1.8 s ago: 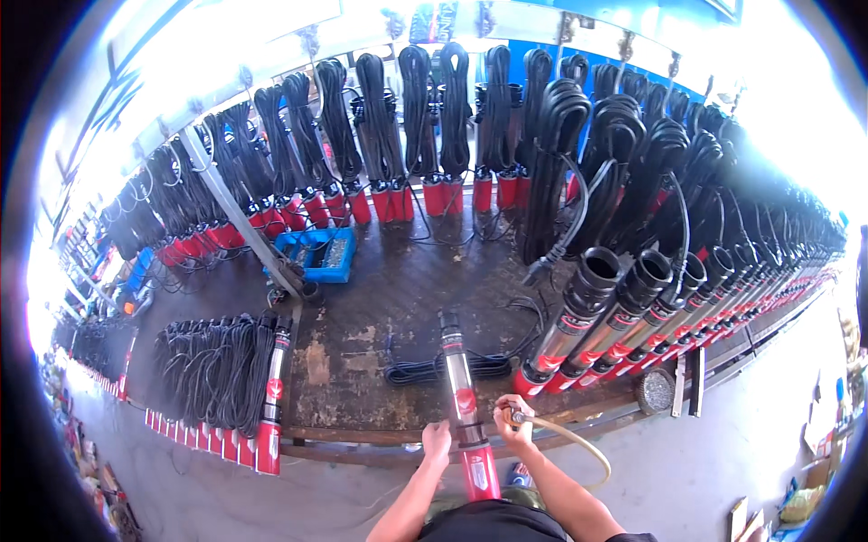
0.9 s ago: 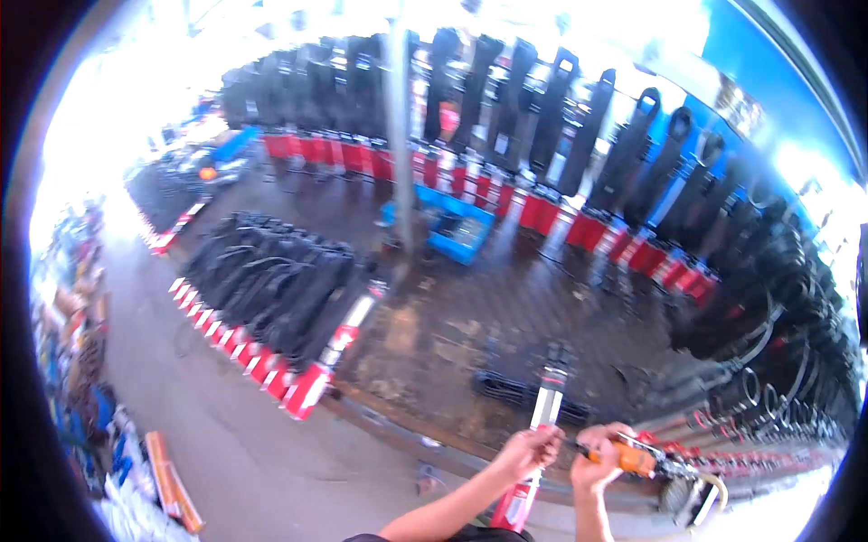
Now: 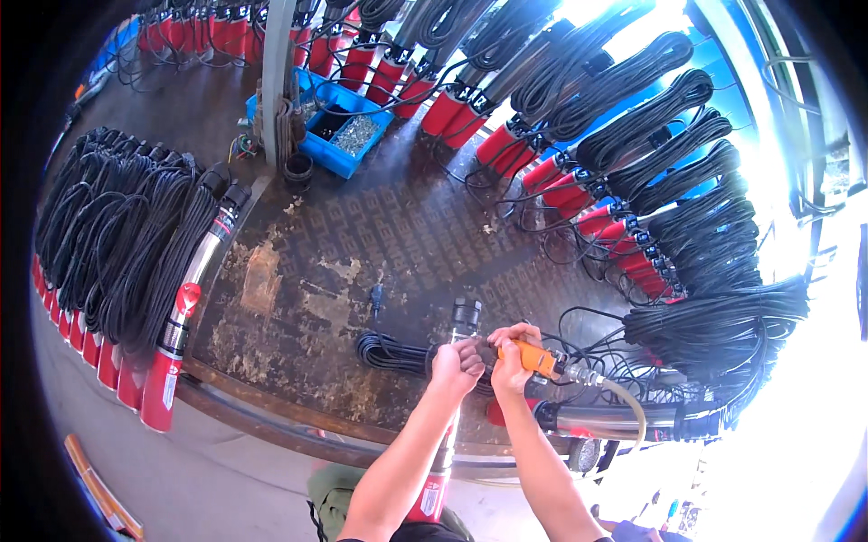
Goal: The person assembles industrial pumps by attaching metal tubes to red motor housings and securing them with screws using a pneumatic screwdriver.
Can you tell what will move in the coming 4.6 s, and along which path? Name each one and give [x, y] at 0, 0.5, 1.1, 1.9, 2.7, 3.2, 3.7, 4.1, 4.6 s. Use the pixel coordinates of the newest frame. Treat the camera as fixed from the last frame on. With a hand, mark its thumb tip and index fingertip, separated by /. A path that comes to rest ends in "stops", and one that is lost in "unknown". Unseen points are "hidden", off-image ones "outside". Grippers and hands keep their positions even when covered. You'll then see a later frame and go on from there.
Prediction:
steel pump with red motor housing: [449, 413] [449, 413] [449, 413] [449, 413] [454, 415] [442, 418] [402, 411] [433, 437] [479, 445]
orange pneumatic screwdriver: [532, 358] [533, 336] [553, 380] [537, 359] [528, 327] [547, 418] [490, 449] [509, 455] [518, 459]
beige air hose with metal coupler: [627, 397] [640, 359] [642, 423] [636, 395] [632, 345] [632, 494] [539, 500] [548, 514] [576, 494]
left hand: [466, 340]/[474, 338] [453, 351]/[457, 344] [454, 347]/[460, 355] [475, 335]/[481, 339] [467, 441]/[436, 417] [441, 442]/[404, 413] [380, 431]/[347, 396] [377, 420]/[362, 392] [395, 436]/[369, 405]
right hand: [506, 341]/[515, 330] [506, 322]/[514, 316] [526, 357]/[534, 345] [516, 341]/[524, 325] [496, 313]/[504, 306] [514, 380]/[512, 370] [478, 427]/[452, 428] [486, 422]/[466, 426] [594, 458]/[596, 465]

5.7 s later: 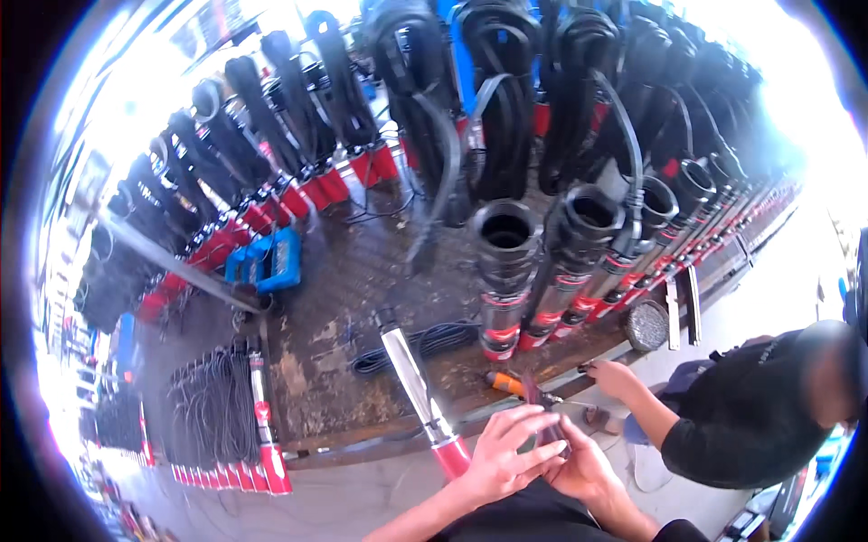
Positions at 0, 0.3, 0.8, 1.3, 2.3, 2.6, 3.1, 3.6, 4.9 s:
long shiny metal cable guard: [540, 413] [478, 440] [465, 451] [508, 431] [491, 446] [496, 403] [450, 362] [389, 296] [411, 381]
left hand: [553, 462]/[564, 438] [487, 459]/[484, 446] [452, 417]/[444, 416] [471, 480]/[467, 471] [472, 423]/[466, 421] [445, 341]/[439, 335] [402, 326]/[396, 322] [395, 304]/[395, 303] [411, 362]/[400, 363]
right hand: [567, 415]/[549, 419] [498, 432]/[491, 444] [446, 413]/[455, 409] [549, 399]/[550, 402] [467, 418]/[480, 411] [494, 433]/[514, 431] [447, 387]/[459, 392] [393, 331]/[403, 323] [413, 392]/[417, 374]

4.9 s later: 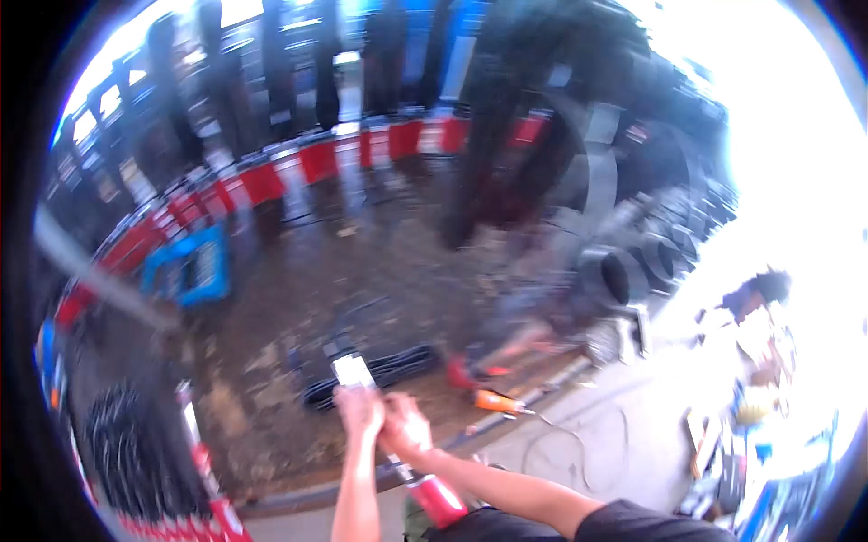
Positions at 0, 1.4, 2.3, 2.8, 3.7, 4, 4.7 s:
left hand: [365, 389]/[350, 389] [365, 382]/[332, 379] [368, 379]/[337, 365] [361, 381]/[332, 367] stops
right hand: [378, 426]/[380, 405] [445, 441]/[441, 434] [353, 348]/[351, 347] [377, 353]/[374, 351] [365, 349]/[363, 345] [351, 352]/[353, 351] [469, 392]/[457, 404]

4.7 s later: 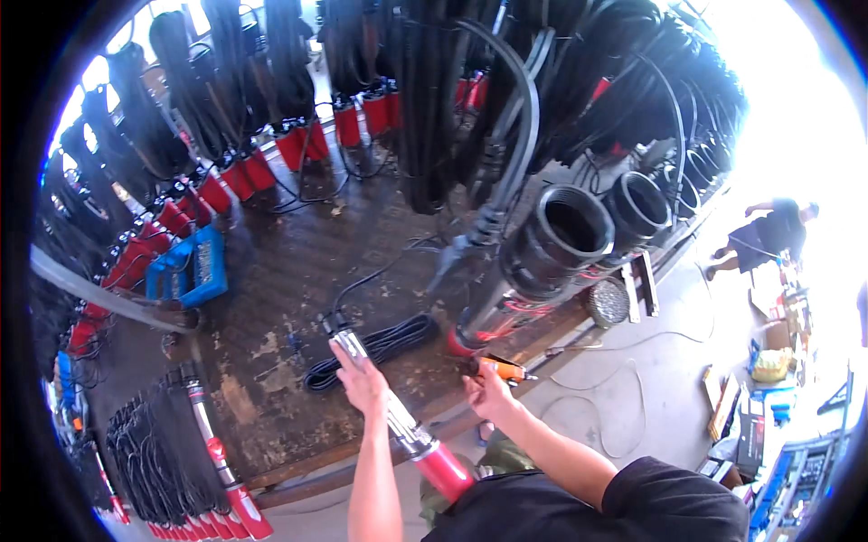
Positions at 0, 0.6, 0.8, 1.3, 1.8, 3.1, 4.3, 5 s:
orange pneumatic screwdriver: [500, 369] [492, 369] [492, 369] [492, 369] [482, 371] [456, 377] [472, 367] [477, 375]
beige air hose with metal coupler: [590, 348] [587, 351] [586, 366] [582, 390] [588, 387] [530, 434] [570, 363] [561, 371]
right hand: [477, 361]/[466, 373] [556, 359]/[563, 342] [561, 365]/[563, 359] [542, 383]/[543, 374] [519, 390]/[524, 376] [481, 407]/[488, 403] [498, 383]/[510, 379] [501, 400]/[510, 392]

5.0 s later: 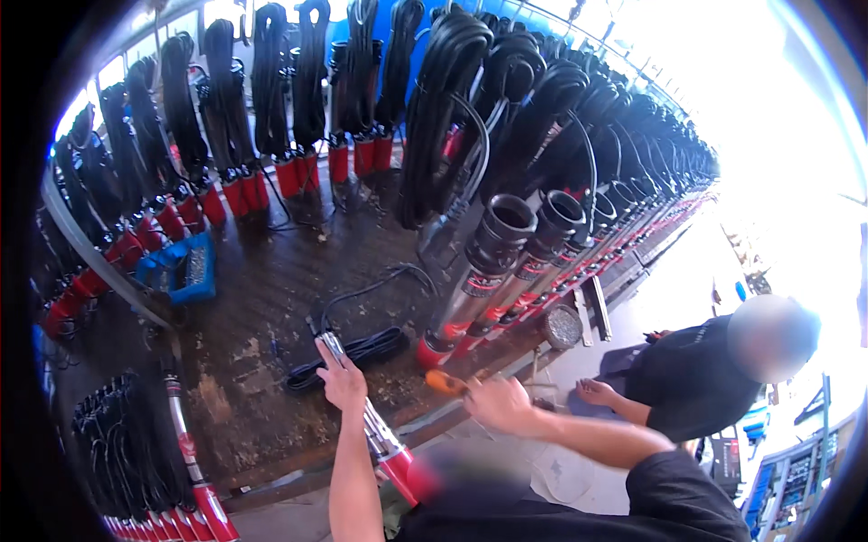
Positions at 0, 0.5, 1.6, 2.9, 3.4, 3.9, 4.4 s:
orange pneumatic screwdriver: [446, 383] [427, 386] [427, 386] [427, 386] [426, 387] [444, 382] [420, 378]
beige air hose with metal coupler: [522, 375] [552, 378] [556, 383] [516, 457] [516, 454] [549, 390] [546, 315]
right hand: [468, 402]/[476, 397] [540, 404]/[542, 401] [566, 404]/[576, 405] [467, 429]/[468, 424] [450, 423]/[452, 409] [480, 395]/[486, 388] [472, 374]/[476, 366]

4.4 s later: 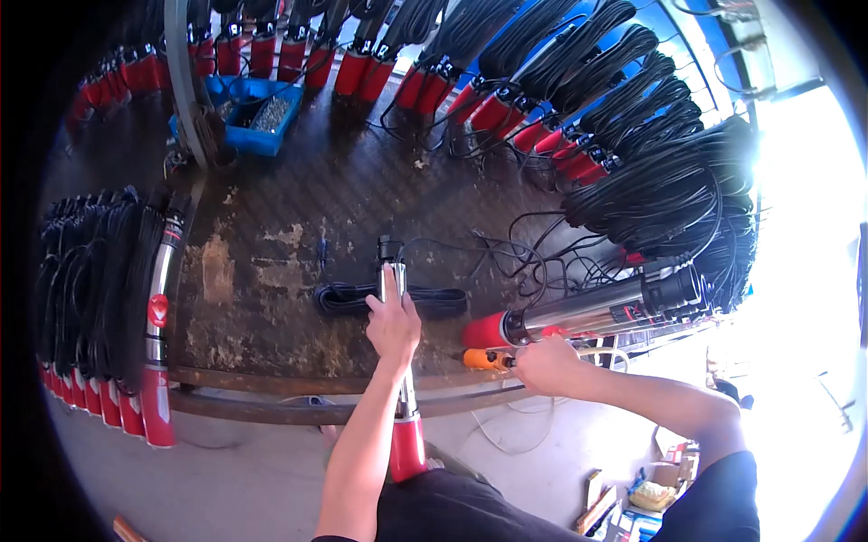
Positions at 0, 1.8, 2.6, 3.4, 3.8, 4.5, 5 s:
steel pump with red motor housing: [401, 366] [406, 372] [402, 372] [404, 369] [384, 363] [335, 265] [350, 293]
orange pneumatic screwdriver: [486, 359] [492, 359] [493, 370] [494, 374] [487, 390] [521, 404] [551, 453]
long shiny metal cable guard: [396, 339] [403, 333] [397, 330] [399, 323] [381, 325] hidden hidden
beige air hose with metal coupler: [604, 352] [607, 347] [577, 396] [576, 383] [550, 441] [577, 471] [550, 494]
left hand: [405, 297]/[385, 267] [410, 297]/[390, 267] [409, 294]/[389, 264] [408, 291]/[391, 261] [395, 289]/[374, 260] [309, 260]/[332, 252] [445, 302]/[440, 279]
right hand: [529, 376]/[533, 369] [526, 372]/[542, 364] [524, 394]/[534, 381] [516, 373]/[521, 365] [464, 433]/[490, 412] [536, 401]/[522, 395] [564, 451]/[558, 450]

